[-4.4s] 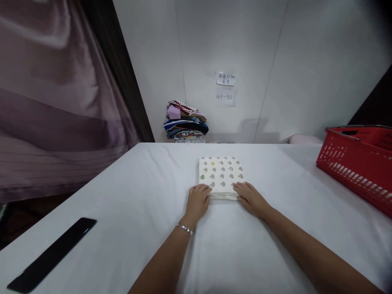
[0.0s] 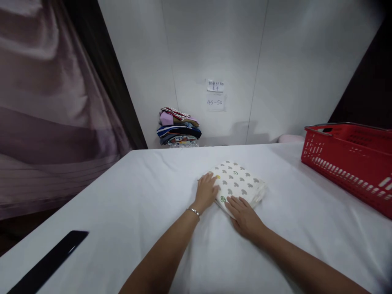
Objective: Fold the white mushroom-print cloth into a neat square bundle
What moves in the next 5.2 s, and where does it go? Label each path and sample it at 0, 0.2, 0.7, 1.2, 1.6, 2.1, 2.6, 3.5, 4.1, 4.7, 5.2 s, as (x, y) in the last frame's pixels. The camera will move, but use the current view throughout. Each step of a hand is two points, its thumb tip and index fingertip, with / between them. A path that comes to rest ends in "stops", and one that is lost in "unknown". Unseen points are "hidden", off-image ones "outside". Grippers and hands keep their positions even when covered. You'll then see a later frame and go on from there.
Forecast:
white mushroom-print cloth: (235, 185) (232, 184) (230, 184) (231, 187) (234, 191) (237, 195) (233, 196) (212, 195) (212, 193) stops
left hand: (214, 187)/(216, 178) (225, 195)/(227, 186) (240, 206)/(238, 194) (233, 202)/(234, 197) (215, 195)/(208, 184) (217, 195)/(206, 188) (207, 191)/(198, 186) (192, 182)/(190, 178) (229, 206)/(227, 204) (230, 205)/(229, 204) (232, 204)/(229, 202)
right hand: (235, 218)/(224, 204) (233, 221)/(225, 204) (249, 192)/(248, 183) (251, 180)/(251, 175) (255, 189)/(256, 183) (254, 185)/(259, 183) (251, 190)/(254, 185) (238, 206)/(243, 194) (240, 207)/(237, 202) (239, 209)/(235, 204) (239, 208)/(234, 204)

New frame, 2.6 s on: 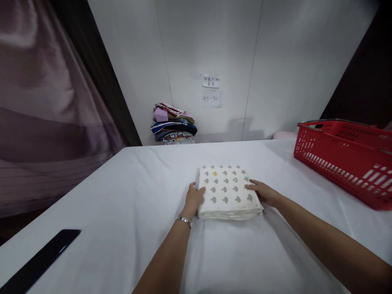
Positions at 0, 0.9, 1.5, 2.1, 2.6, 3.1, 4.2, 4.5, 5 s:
white mushroom-print cloth: (228, 191) (208, 191) (207, 188) stops
left hand: (203, 187)/(194, 182) (187, 178)/(185, 175) (224, 200)/(222, 199) (225, 199)/(224, 199) (227, 199)/(224, 197) (223, 196)/(223, 196) (224, 200)/(225, 200) (227, 201)/(226, 202) (223, 195)/(222, 195)
right hand: (246, 185)/(249, 180) (233, 200)/(238, 189) (235, 201)/(232, 197) (234, 203)/(230, 198) (233, 202)/(229, 198) (227, 199)/(229, 202) (230, 197)/(232, 199) stops

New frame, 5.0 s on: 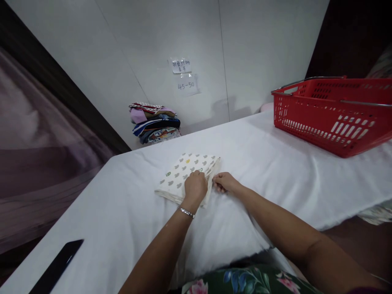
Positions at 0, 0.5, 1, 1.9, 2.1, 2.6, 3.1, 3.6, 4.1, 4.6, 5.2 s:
left hand: (203, 180)/(204, 180) (207, 183)/(208, 183) (206, 182)/(207, 183) (204, 181)/(205, 181) (206, 183)/(207, 184) (206, 190)/(209, 185) (205, 205)/(208, 191) (182, 207)/(188, 198) (162, 184)/(165, 179) (172, 184)/(170, 177) (172, 183)/(170, 177)
right hand: (213, 181)/(213, 182) (212, 181)/(213, 183) (212, 180)/(212, 181) (209, 179)/(212, 181) (210, 181)/(213, 182) (209, 179)/(213, 185) (210, 180)/(214, 185) (199, 210)/(190, 201) (201, 209)/(190, 207) (198, 206)/(186, 200) (197, 173)/(195, 166)

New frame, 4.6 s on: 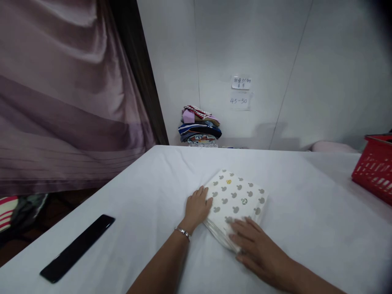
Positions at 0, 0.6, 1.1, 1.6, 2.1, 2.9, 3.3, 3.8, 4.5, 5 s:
white mushroom-print cloth: (233, 205) (232, 209) (238, 211) (272, 214) (272, 214) (257, 202) stops
left hand: (210, 199)/(208, 189) (209, 199)/(208, 189) (208, 197)/(201, 185) (233, 209)/(224, 198) (246, 211)/(235, 202) (227, 197)/(215, 189) (230, 194)/(223, 196) (229, 196)/(223, 202) (228, 189)/(224, 194) (227, 186)/(221, 186)
right hand: (243, 251)/(230, 233) (242, 200)/(238, 189) (257, 190)/(260, 193) (305, 220)/(310, 229) (293, 202)/(292, 209) (279, 197)/(283, 199) (280, 198)/(283, 200) (280, 198)/(282, 201) (279, 194)/(281, 197) (278, 193)/(277, 197)

